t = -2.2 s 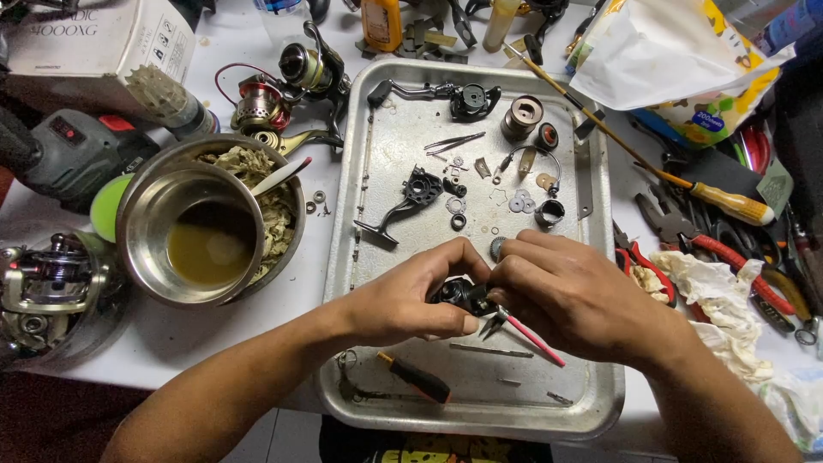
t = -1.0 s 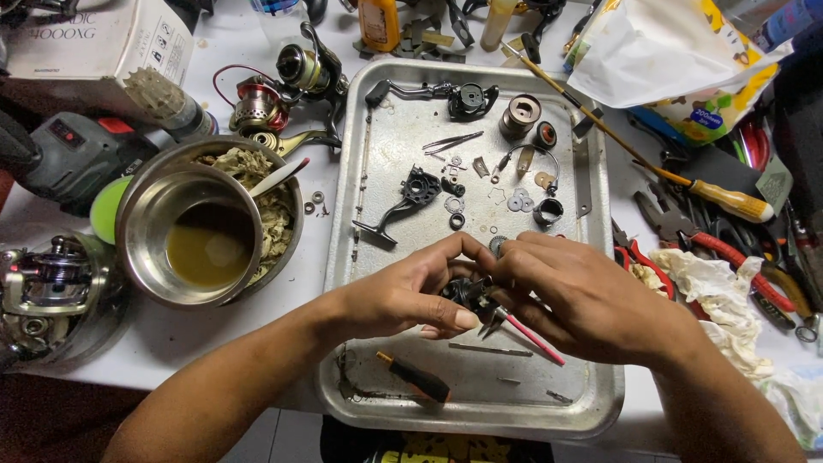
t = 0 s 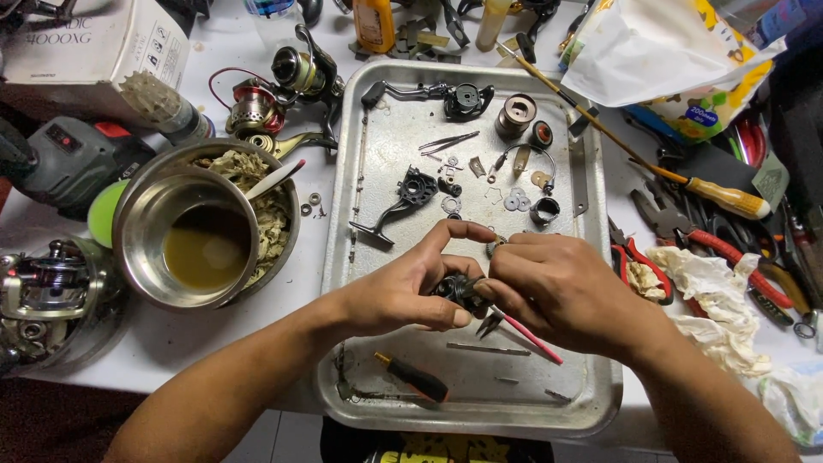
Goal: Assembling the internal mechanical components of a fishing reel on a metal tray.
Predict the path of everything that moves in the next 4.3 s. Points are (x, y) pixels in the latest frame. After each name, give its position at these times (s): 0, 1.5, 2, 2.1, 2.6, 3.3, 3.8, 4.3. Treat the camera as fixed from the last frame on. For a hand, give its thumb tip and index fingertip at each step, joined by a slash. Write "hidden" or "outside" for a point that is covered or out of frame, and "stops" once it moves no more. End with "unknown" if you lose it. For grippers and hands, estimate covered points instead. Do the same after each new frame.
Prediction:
black reel body housing: (460, 295) (416, 205) (405, 191) (405, 193) (426, 279) (426, 282) (381, 181) (399, 213)
left hand: (466, 320)/(494, 244) (432, 226)/(422, 188) (419, 212)/(403, 170) (420, 216)/(405, 175) (432, 300)/(445, 265) (433, 309)/(438, 276) (385, 189)/(372, 149) (422, 229)/(400, 186)
right hand: (479, 286)/(515, 294) (539, 228)/(540, 217) (522, 248)/(523, 239) (522, 247)/(523, 238) (467, 176)/(471, 167) (558, 197)/(568, 199) (611, 192)/(615, 196) (614, 193)/(619, 198)

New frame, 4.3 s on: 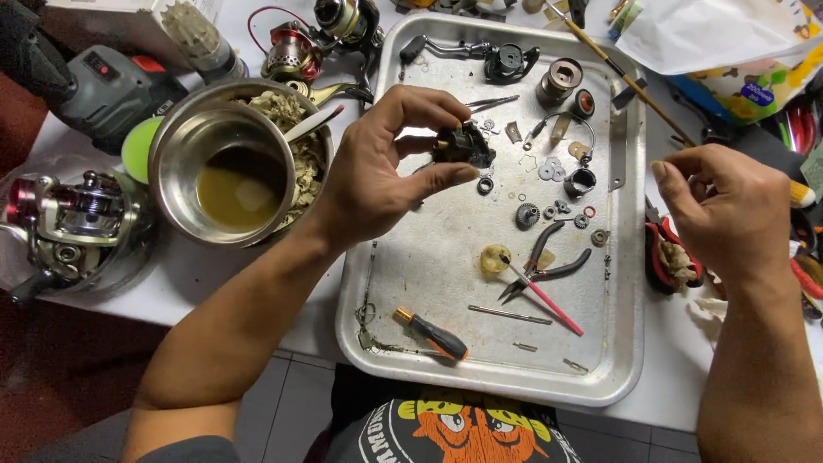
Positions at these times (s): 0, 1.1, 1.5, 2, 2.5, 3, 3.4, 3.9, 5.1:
black reel body housing: (460, 145) (467, 214) (466, 223) (475, 214) stops
small metal ball bearing: (549, 212) (549, 212) (549, 212) (549, 212) (549, 212) (555, 210) (561, 208) (568, 205) (504, 236)
left hand: (470, 176)/(452, 129) (463, 243)/(481, 199) (454, 256)/(472, 211) (459, 183)/(444, 180) (458, 168)/(433, 165) (460, 156)/(438, 153) (464, 163)/(442, 157) (488, 194)/(486, 186) (501, 246)/(502, 181)
right hand: (658, 166)/(663, 172) (650, 177)/(653, 175) (637, 181)/(642, 175) (629, 169)/(619, 163) (599, 190)/(590, 171) (550, 216)/(556, 205) (549, 219)/(558, 207) (571, 210)/(571, 201) (517, 308)/(521, 235)

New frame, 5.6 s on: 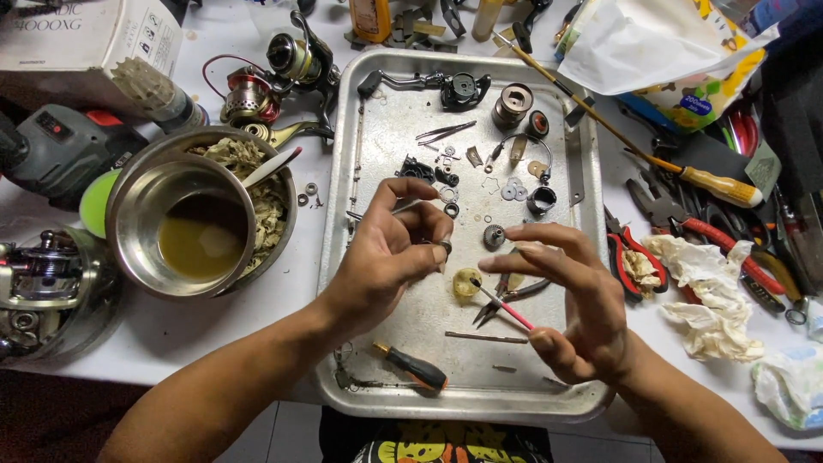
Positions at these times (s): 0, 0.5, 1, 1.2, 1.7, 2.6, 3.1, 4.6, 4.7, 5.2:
small metal ball bearing: (445, 248) hidden hidden hidden (489, 304) (466, 270) (488, 282) (486, 292) stops
left hand: (439, 261)/(432, 201) (455, 270)/(449, 219) (470, 315)/(476, 315) (478, 333)/(487, 330) (468, 313)/(461, 238) (462, 276)/(449, 217) (476, 284)/(461, 221) (471, 293)/(471, 228) stops
right hand: (538, 333)/(527, 250) (506, 348)/(492, 254) (493, 328)/(485, 300) (495, 330)/(485, 307) (489, 318)/(481, 284) (487, 303)/(494, 254) (488, 294)/(487, 266) (492, 294)/(489, 279) stops

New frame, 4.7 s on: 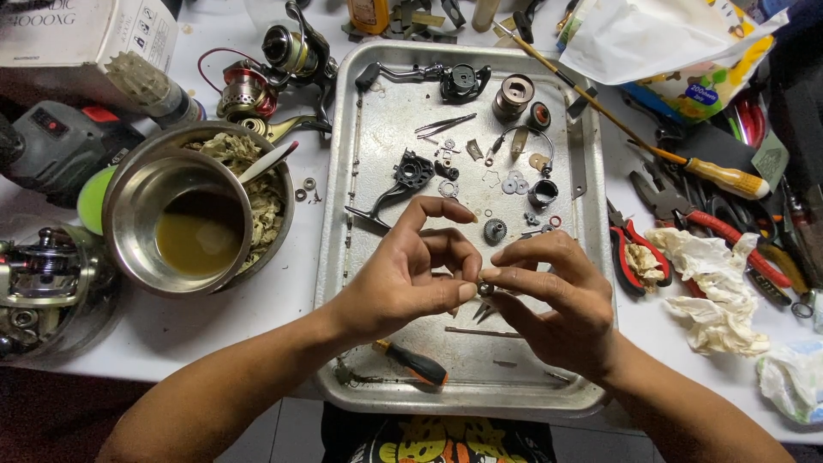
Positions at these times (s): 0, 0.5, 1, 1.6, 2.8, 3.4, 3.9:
small metal ball bearing: (485, 288) (485, 288) (486, 287) (470, 267) (438, 232) (428, 221) (427, 221)
pink-handled grease brush: (514, 309) (514, 309) (514, 309) (514, 309) (526, 289) (515, 304) (518, 292)
left hand: (469, 290)/(470, 223) (471, 293)/(473, 224) (473, 291)/(472, 226) (461, 276)/(457, 213) (434, 239)/(428, 186) (422, 229)/(416, 177) (421, 228)/(415, 175)
right hand: (487, 288)/(489, 273) (487, 290)/(488, 274) (481, 289)/(487, 273) (490, 277)/(497, 239) (527, 304)/(538, 299) (509, 311)/(515, 301) (517, 300)/(525, 286)

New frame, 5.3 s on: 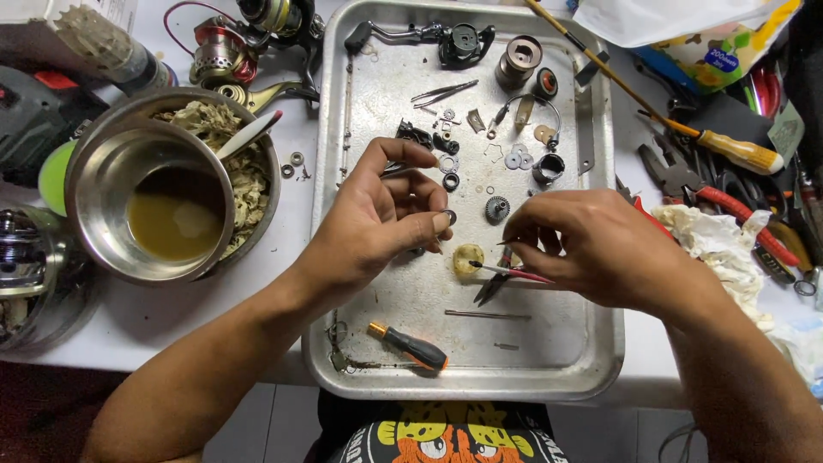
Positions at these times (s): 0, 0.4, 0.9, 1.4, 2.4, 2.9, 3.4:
small metal ball bearing: (449, 217) (450, 264) (444, 259) hidden hidden hidden hidden
left hand: (443, 226)/(431, 167) (446, 271)/(456, 237) (441, 268)/(452, 231) (436, 256)/(451, 236) (437, 252)/(469, 235) (440, 250)/(463, 236) (438, 285)/(454, 282)
right hand: (513, 250)/(510, 244) (496, 251)/(481, 240) (522, 287)/(507, 279) (531, 247)/(536, 246) (517, 287)/(517, 289) (516, 295)/(517, 292) (521, 274)/(533, 285)

